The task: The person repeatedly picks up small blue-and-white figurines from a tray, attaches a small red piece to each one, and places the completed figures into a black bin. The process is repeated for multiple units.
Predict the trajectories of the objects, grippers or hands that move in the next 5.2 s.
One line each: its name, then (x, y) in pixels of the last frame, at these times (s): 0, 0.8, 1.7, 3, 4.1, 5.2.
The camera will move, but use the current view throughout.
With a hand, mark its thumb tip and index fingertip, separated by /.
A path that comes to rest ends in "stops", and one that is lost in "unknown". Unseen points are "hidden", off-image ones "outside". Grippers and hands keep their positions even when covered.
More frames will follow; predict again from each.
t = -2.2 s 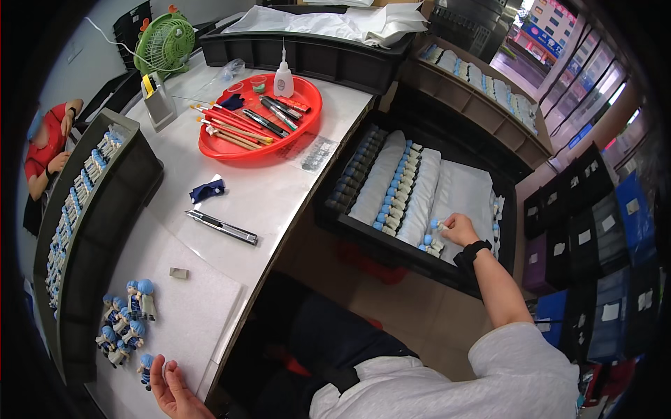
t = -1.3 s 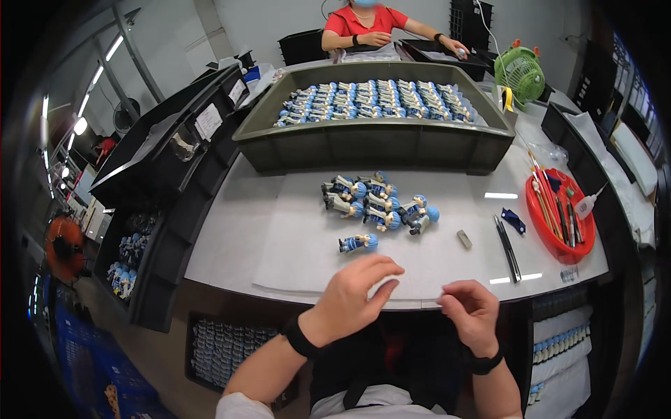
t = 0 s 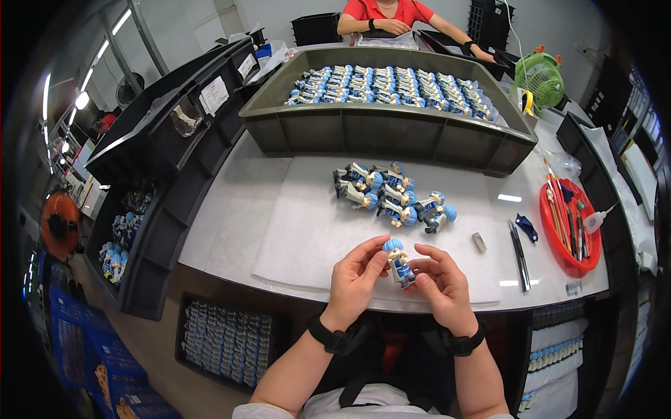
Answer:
blue-haired figurine: (398, 262) (396, 262) (399, 260) (405, 274) stops
small red and grey block: (479, 242) (479, 242) (479, 242) (468, 252) hidden hidden
left hand: (384, 254)/(389, 236) (386, 256)/(387, 236) (395, 268)/(391, 241) (411, 283)/(408, 262) (410, 278)/(408, 251) (411, 280)/(411, 253)
right hand: (417, 277)/(416, 247) (403, 288)/(419, 245) (414, 279)/(426, 244) (472, 259)/(468, 240) (436, 262)/(436, 259) (445, 269)/(446, 260)

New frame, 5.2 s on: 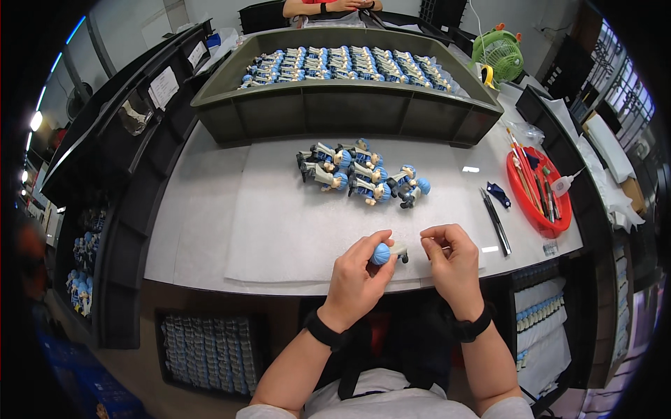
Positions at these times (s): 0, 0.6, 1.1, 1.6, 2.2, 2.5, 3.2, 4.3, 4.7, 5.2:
blue-haired figurine: (388, 253) (386, 250) (387, 247) (388, 249) (388, 243) (387, 244) (386, 246) (383, 248) (441, 254) (535, 347)
left hand: (393, 260)/(389, 232) (392, 258)/(382, 236) (373, 244)/(376, 224) (376, 245)/(376, 223) (373, 257)/(377, 222) (371, 259)/(376, 223) (375, 261)/(378, 225) (374, 264)/(372, 225) (354, 242)/(350, 217) (346, 242)/(346, 221)
right hand: (425, 244)/(426, 235) (413, 264)/(420, 225) (403, 254)/(398, 229) (397, 262)/(402, 227) (397, 261)/(403, 225) (394, 263)/(400, 226) (393, 266)/(399, 229) (392, 259)/(395, 239) (446, 259)/(449, 244) (531, 353)/(537, 349)

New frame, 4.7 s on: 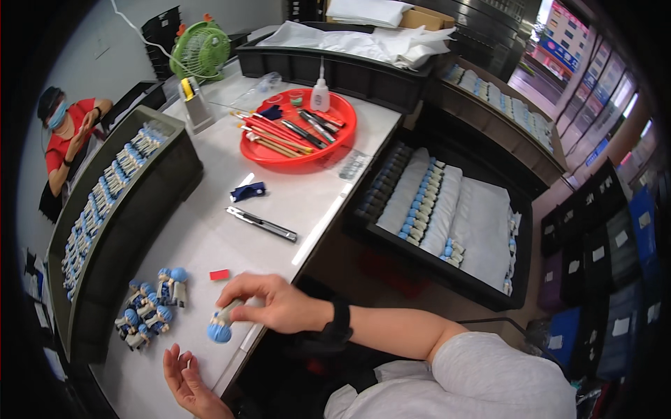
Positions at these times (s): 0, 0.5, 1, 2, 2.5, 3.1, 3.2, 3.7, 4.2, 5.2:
blue-haired figurine: (223, 322) (455, 221) (454, 238) hidden hidden hidden hidden hidden hidden hidden
blue-haired figurine: (128, 322) (128, 322) (128, 322) (128, 322) (128, 323) (129, 317) (130, 328) (204, 341) (216, 340) (211, 338)
left hand: (183, 366)/(168, 351) (184, 368)/(172, 353) (190, 367)/(177, 352) (210, 358)/(194, 344) (122, 340)/(113, 326) (132, 328)/(122, 309) (132, 340)/(119, 320) (179, 358)/(173, 338) (191, 359)/(185, 337) (190, 362)/(178, 340)
right hand: (233, 319)/(222, 307) (458, 229)/(460, 220) (454, 241)/(459, 235) (203, 345)/(200, 338) (205, 352)/(201, 343) (204, 354)/(200, 344) (204, 351)/(200, 342) (211, 364)/(192, 345) (220, 361)/(201, 343) (222, 363)/(194, 334)

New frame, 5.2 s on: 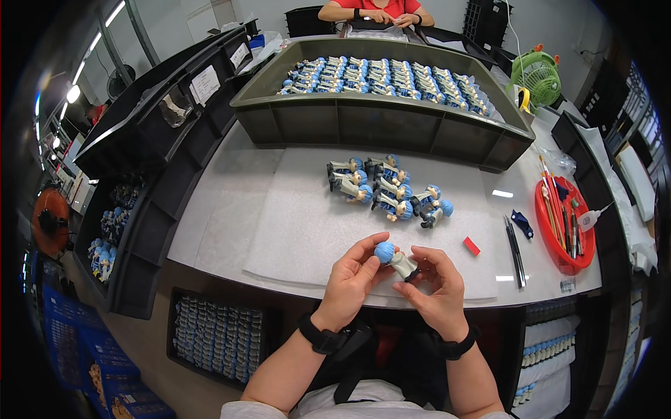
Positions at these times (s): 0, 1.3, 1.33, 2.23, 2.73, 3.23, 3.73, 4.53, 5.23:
blue-haired figurine: (396, 260) (421, 274) (424, 275) (431, 281) (433, 290) (437, 288) (438, 286) (438, 285) (425, 260)
small red and grey block: (472, 246) (471, 245) (472, 246) (458, 269) (439, 272) (450, 269) (459, 266) (467, 261) (463, 254)
left hand: (378, 256)/(387, 234) (429, 291)/(413, 266) (434, 292)/(417, 267) (431, 300)/(424, 278) (437, 306)/(430, 288) (438, 309)/(431, 289) (439, 308)/(431, 289) (440, 305)/(430, 290) (401, 253)/(410, 241)
right hand: (395, 287)/(412, 250) (470, 278)/(469, 255) (472, 280)/(471, 260) (461, 274)/(459, 262) (446, 272)/(457, 248) (461, 267)/(467, 250) (465, 264)/(470, 260) (470, 257)/(481, 256) (451, 271)/(426, 263)

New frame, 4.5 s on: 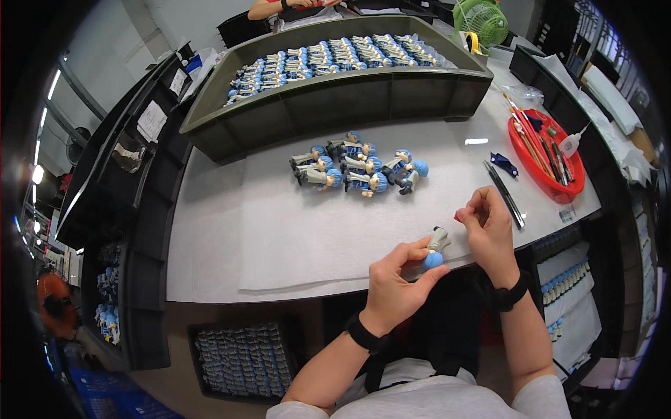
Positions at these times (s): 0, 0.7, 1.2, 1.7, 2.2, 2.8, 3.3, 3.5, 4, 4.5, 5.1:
blue-haired figurine: (436, 248) (415, 228) (399, 218) (398, 227) (396, 230) (537, 224) (560, 329) (556, 328) hidden hidden hidden
blue-haired figurine: (413, 176) (413, 176) (413, 176) (413, 176) (413, 176) (413, 176) (413, 176) (413, 176) (413, 176) (413, 176) (412, 160)
left hand: (443, 268)/(428, 256) (387, 227)/(394, 212) (382, 224)/(380, 203) (378, 221)/(380, 206) (374, 223)/(380, 210) (359, 229)/(354, 209) (354, 231)/(350, 211) (362, 232)/(359, 213) (392, 242)/(392, 225) (375, 200)/(388, 185) (422, 168)/(424, 148)
right hand: (461, 211)/(471, 207) (443, 231)/(416, 230) (406, 247)/(412, 211) (402, 265)/(418, 206) (406, 260)/(411, 213) (535, 232)/(544, 216) (560, 329)/(565, 326) (556, 330)/(560, 327) (563, 259)/(564, 252) (378, 252)/(376, 240) (377, 252)/(374, 243)

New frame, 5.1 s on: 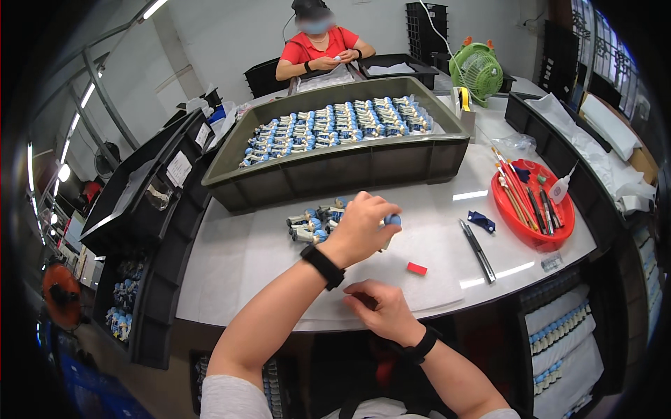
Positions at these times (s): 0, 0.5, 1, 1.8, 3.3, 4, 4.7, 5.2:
blue-haired figurine: (388, 223) (344, 286) (352, 284) (351, 280) (349, 288) (577, 338) (560, 370) hidden
left hand: (395, 230)/(398, 213) (328, 282)/(334, 263) (335, 280)/(342, 262) (340, 283)/(338, 259) (343, 292)/(341, 271) (323, 281)/(324, 266) (326, 283)/(327, 270) (352, 297)/(355, 282)
right hand: (350, 300)/(348, 293) (352, 305)/(355, 274) (352, 309)/(359, 274) (355, 304)/(364, 270) (366, 289)/(363, 274) (577, 341)/(582, 337) (561, 369)/(563, 368) (446, 308)/(450, 287)

